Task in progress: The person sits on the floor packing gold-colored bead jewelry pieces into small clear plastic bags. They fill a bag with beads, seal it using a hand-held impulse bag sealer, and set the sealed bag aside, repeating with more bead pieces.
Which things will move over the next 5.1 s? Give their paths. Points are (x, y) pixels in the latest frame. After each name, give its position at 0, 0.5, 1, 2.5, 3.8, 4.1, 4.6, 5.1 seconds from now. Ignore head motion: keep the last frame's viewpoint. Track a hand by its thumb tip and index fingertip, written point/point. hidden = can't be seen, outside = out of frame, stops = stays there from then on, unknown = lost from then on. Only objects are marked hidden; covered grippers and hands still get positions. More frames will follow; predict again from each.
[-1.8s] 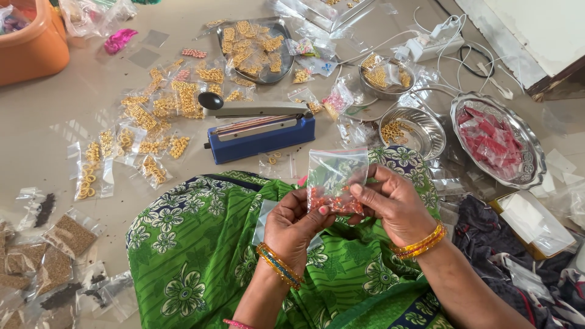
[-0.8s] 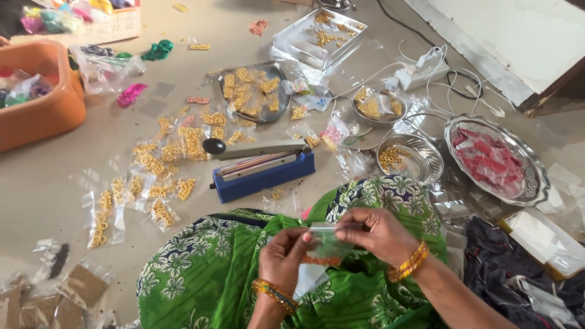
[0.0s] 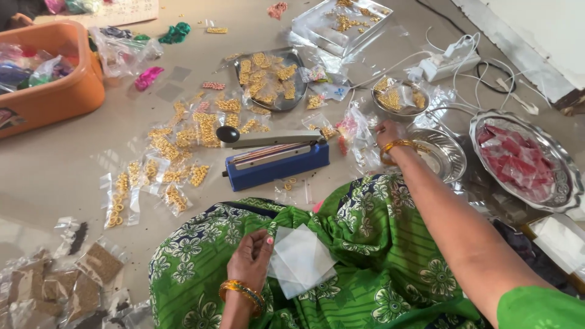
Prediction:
stack of empty clear bags: (300, 260) (300, 260) (314, 263) (353, 267) (194, 262) (249, 197) (241, 213) (243, 209)
left hand: (270, 240)/(265, 234) (282, 236)/(274, 230) (299, 255)/(280, 233) (336, 262)/(311, 221) (196, 254)/(176, 241) (227, 229)/(231, 213) (240, 221)/(226, 221) (241, 218)/(224, 219)
right hand: (381, 131)/(378, 128) (337, 196)/(337, 198) (325, 245)/(326, 236) (354, 239)/(341, 213) (330, 301)/(337, 287) (330, 291)/(337, 274) stops

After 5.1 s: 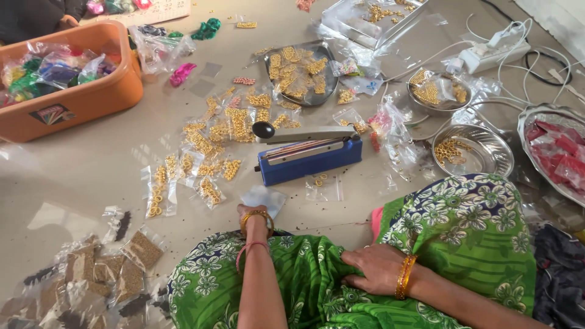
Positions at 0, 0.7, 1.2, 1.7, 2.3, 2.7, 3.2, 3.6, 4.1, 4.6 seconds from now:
left hand: (262, 210)/(245, 210) (246, 178)/(248, 161) (247, 174)/(245, 171) (232, 204)/(230, 204) (218, 199)/(219, 204) (231, 207)/(214, 217) (232, 208)/(218, 219) (222, 207)/(206, 216) (211, 209)/(209, 210) (214, 206)/(212, 206)
right hand: (346, 282)/(354, 264) (355, 274)/(359, 256) (350, 272)/(353, 254) (347, 272)/(355, 255) (349, 276)/(354, 256) (349, 274)/(358, 257) (348, 273)/(352, 253) (345, 274)/(353, 255) (345, 273)/(348, 248) (344, 272)/(347, 249)

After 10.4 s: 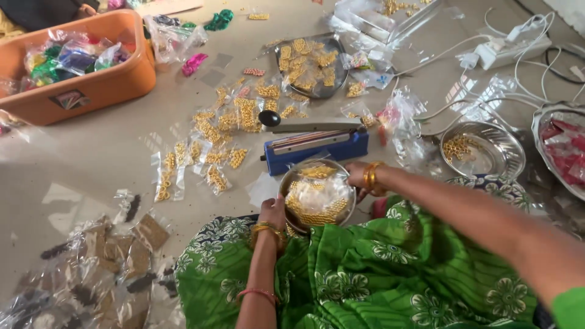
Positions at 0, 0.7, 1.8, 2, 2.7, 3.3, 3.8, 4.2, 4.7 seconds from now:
packet of flat gold pieces: hidden hidden (304, 195) (304, 194) (292, 197) (262, 200) (266, 202) (306, 209) (315, 211)
packet of round gold beads: hidden (320, 170) (345, 156) (344, 162) hidden hidden hidden hidden (370, 177)
packet of small gold beads: hidden hidden hidden hidden (321, 195) (319, 183) (314, 184) (314, 184) (311, 188)
left hand: (275, 196)/(275, 202) (272, 212)/(257, 202) (293, 199)/(293, 199) (296, 201)/(290, 198) (285, 199)/(285, 198) (244, 204)/(244, 205) (246, 202)/(247, 204) (287, 201)/(289, 192) (298, 204)/(303, 199)
right hand: (346, 184)/(339, 182) (330, 163)/(337, 153) (365, 141)/(357, 142) (362, 144)/(355, 145) (318, 189)/(321, 186) (335, 194)/(340, 185) (327, 188)/(333, 181) (327, 192)/(324, 170) (319, 208)/(311, 183)

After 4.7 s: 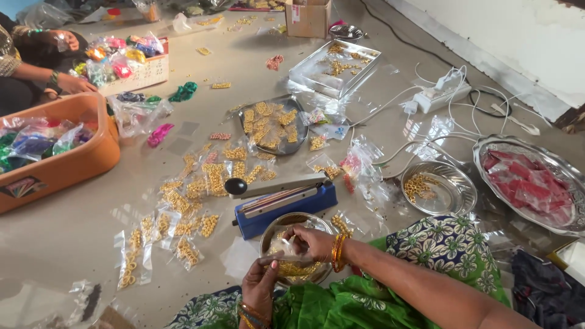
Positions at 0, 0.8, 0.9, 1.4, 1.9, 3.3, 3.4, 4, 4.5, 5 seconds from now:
small steel bowl of bead packets: (297, 249) (297, 249) (297, 249) (297, 249) (298, 250) (183, 267) (150, 270) (91, 281) (135, 224) (133, 223)
packet of flat gold pieces: (292, 267) (253, 261) (253, 260) (306, 267) (301, 269) hidden hidden hidden hidden hidden
packet of round gold beads: (340, 224) (344, 221) (343, 220) (300, 234) (315, 259) hidden hidden hidden hidden hidden
packet of small gold beads: (285, 243) (294, 231) (294, 231) (294, 231) (294, 231) hidden hidden hidden hidden hidden
left hand: (273, 264)/(277, 257) (231, 265)/(227, 261) (231, 266)/(228, 262) (271, 261)/(264, 249) (254, 285)/(237, 288) (158, 303)/(156, 301) (135, 303)/(132, 302) (89, 303)/(88, 306) (149, 246)/(151, 250) (244, 249)/(244, 249)
right hand: (295, 264)/(284, 239) (353, 222)/(358, 202) (352, 221)/(354, 201) (313, 222)/(314, 216) (320, 236)/(327, 226) (315, 287)/(311, 238) (313, 290)/(309, 240) (325, 288)/(316, 244) (327, 257)/(313, 237) (318, 260)/(308, 233)

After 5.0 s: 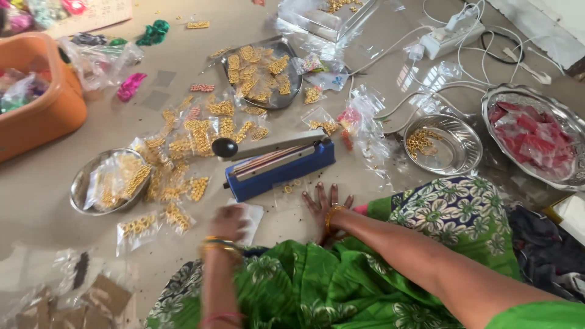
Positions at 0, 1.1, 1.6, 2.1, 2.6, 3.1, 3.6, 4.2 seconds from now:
small clear zip bag: (292, 196) (292, 196) (292, 196) (292, 196) (302, 218) (285, 223) (288, 236) (302, 237)
loose gold rings: (291, 187) (291, 187) (305, 204) (331, 188) hidden hidden hidden (305, 235)
left hand: (238, 208)/(238, 209) (301, 242)/(299, 226) (300, 243)/(298, 228) (299, 242)/(297, 228) (303, 236)/(301, 227) (299, 226)/(293, 224) (291, 226)/(292, 234) (298, 231)/(297, 233)
right hand: (316, 218)/(305, 190) (313, 188)/(311, 184) (299, 208)/(300, 202) (322, 176)/(324, 180) (316, 210)/(322, 204) (296, 221)/(300, 215) (299, 225)/(294, 223) (302, 218)/(297, 219)

